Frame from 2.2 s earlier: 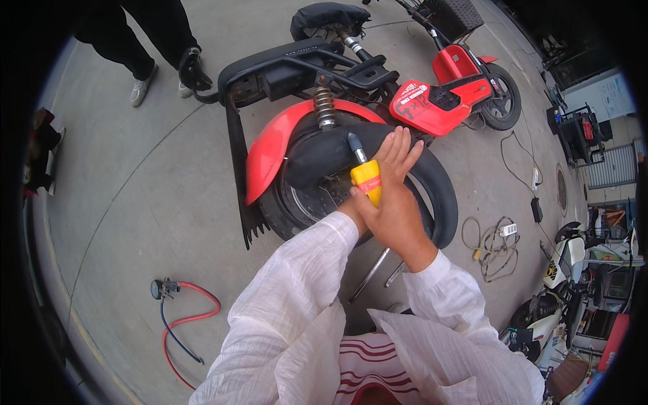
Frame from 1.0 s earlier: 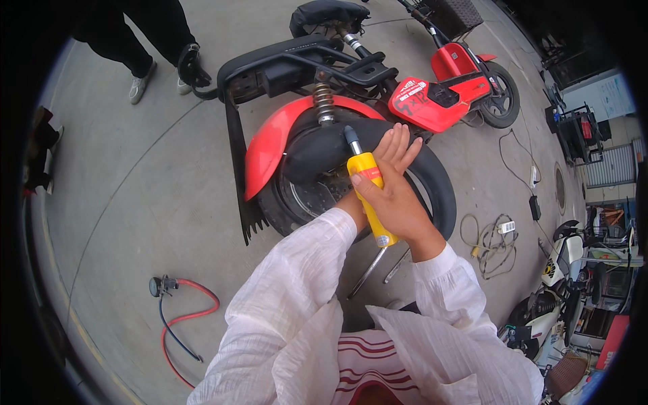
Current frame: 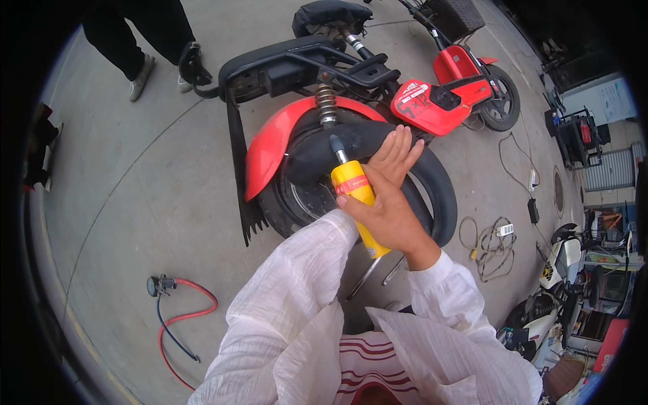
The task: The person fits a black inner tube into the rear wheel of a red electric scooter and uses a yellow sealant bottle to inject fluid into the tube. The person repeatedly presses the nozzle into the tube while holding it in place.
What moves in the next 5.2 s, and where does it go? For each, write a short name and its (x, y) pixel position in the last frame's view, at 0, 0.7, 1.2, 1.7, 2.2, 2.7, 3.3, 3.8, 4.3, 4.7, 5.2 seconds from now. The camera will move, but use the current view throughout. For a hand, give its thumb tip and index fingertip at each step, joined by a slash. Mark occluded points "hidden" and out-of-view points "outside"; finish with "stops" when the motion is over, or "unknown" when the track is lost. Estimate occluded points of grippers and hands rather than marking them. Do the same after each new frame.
yellow bottle-shaped tool with grey tip: (355, 195) (370, 185) (368, 185) (368, 189) (352, 194) (358, 193) (361, 192) (376, 181) (373, 184) stops
right hand: (344, 195)/(355, 174) (349, 184)/(355, 174) (348, 185)/(352, 178) (350, 186)/(352, 177) (338, 192)/(344, 180) (344, 189)/(349, 177) (346, 193)/(353, 178) (362, 195)/(377, 153) stops

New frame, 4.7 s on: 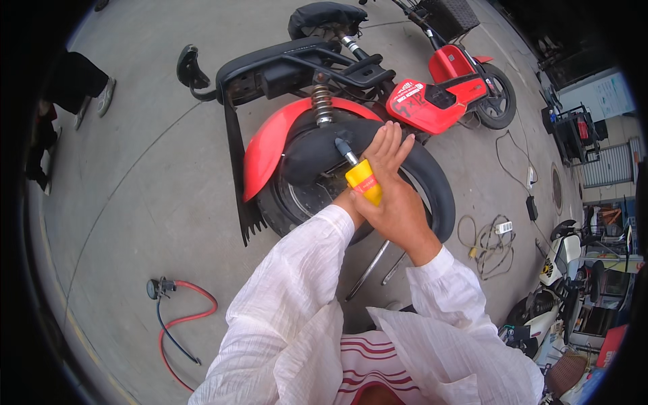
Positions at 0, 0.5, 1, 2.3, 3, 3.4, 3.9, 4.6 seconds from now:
yellow bottle-shaped tool with grey tip: (366, 185) (368, 187) (369, 185) (367, 188) (350, 179) (363, 195) (365, 191) (375, 184)
right hand: (357, 196)/(370, 154) (360, 196)/(374, 155) (360, 195)/(375, 155) (357, 200)/(371, 158) (343, 190)/(357, 147) (353, 206)/(367, 163) (356, 201)/(370, 159) (363, 194)/(376, 155)

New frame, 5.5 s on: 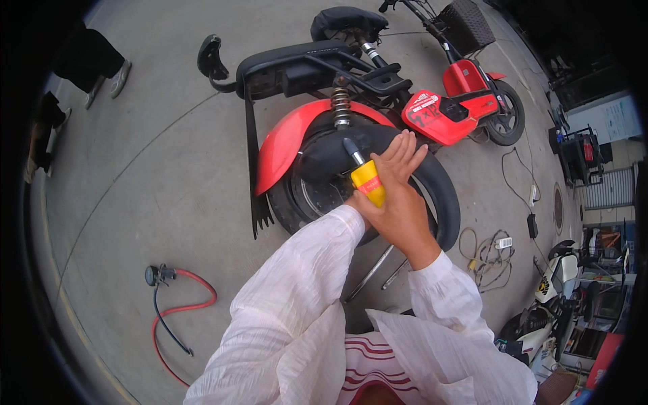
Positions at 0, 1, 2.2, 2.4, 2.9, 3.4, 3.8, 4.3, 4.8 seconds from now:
yellow bottle-shaped tool with grey tip: (371, 186) (380, 192) (380, 190) (379, 191) (381, 187) (386, 180) (388, 170) stops
right hand: (359, 197)/(376, 157) (369, 201)/(391, 164) (368, 199)/(391, 160) (369, 199)/(391, 161) (368, 197)/(389, 159) (373, 188)/(392, 151) (378, 181)/(393, 143) stops

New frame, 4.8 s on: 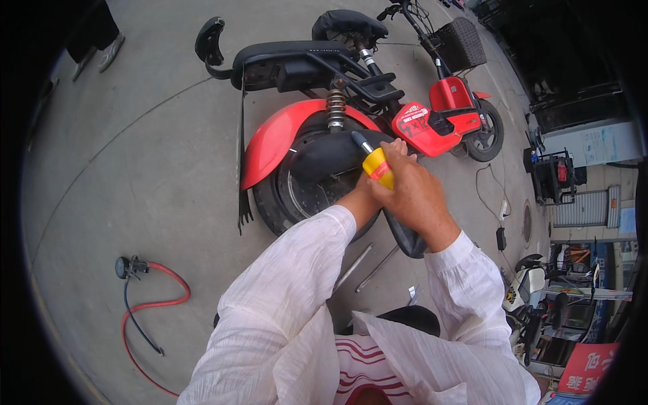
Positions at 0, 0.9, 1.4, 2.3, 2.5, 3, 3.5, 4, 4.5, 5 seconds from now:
right hand: (373, 186)/(386, 148) (370, 185)/(380, 146) (372, 182)/(383, 144) (375, 184)/(387, 146) (374, 183)/(385, 145) (374, 183)/(384, 145) (373, 184)/(385, 146) (372, 177)/(387, 142) (371, 181)/(390, 155) (367, 192)/(388, 161)

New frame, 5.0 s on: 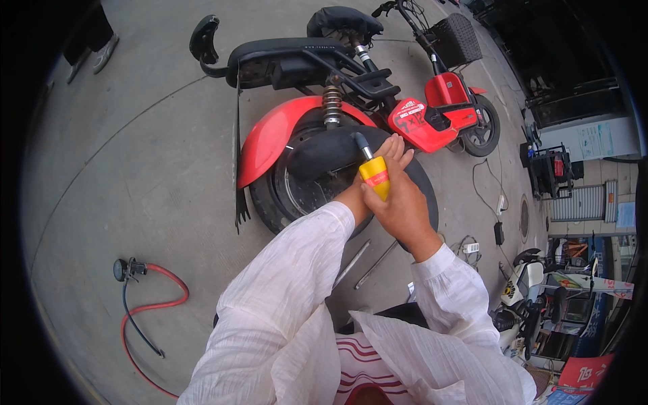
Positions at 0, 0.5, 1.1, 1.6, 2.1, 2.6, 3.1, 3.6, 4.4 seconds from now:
yellow bottle-shaped tool with grey tip: (377, 179) (372, 178) (373, 180) (375, 187) (375, 186) (368, 193) (366, 181) (366, 175) (361, 180)
right hand: (365, 188)/(387, 157) (359, 189)/(381, 158) (361, 188)/(383, 157) (362, 193)/(387, 158) (363, 192)/(385, 161) (356, 203)/(378, 165) (356, 193)/(375, 157) (356, 188)/(374, 153) (351, 191)/(370, 157)

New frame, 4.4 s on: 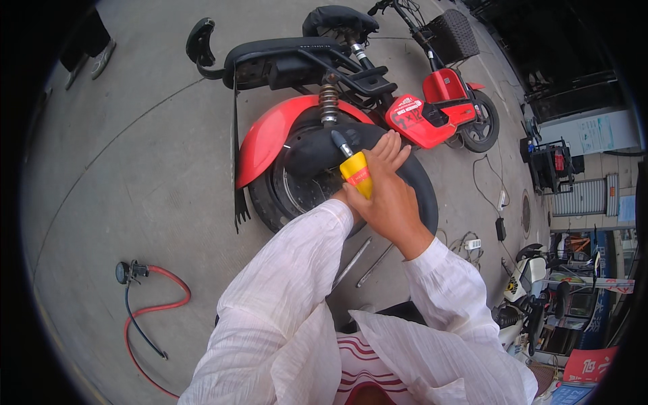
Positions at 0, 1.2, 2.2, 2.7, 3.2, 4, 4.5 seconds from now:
yellow bottle-shaped tool with grey tip: (358, 177) (367, 192) (368, 187) (375, 183) (380, 152) (370, 161) (370, 159)
right hand: (349, 189)/(367, 154) (356, 202)/(377, 165) (357, 200)/(377, 166) (362, 194)/(382, 160) (376, 168)/(386, 139) (366, 177)/(374, 145) (365, 176)/(375, 147)

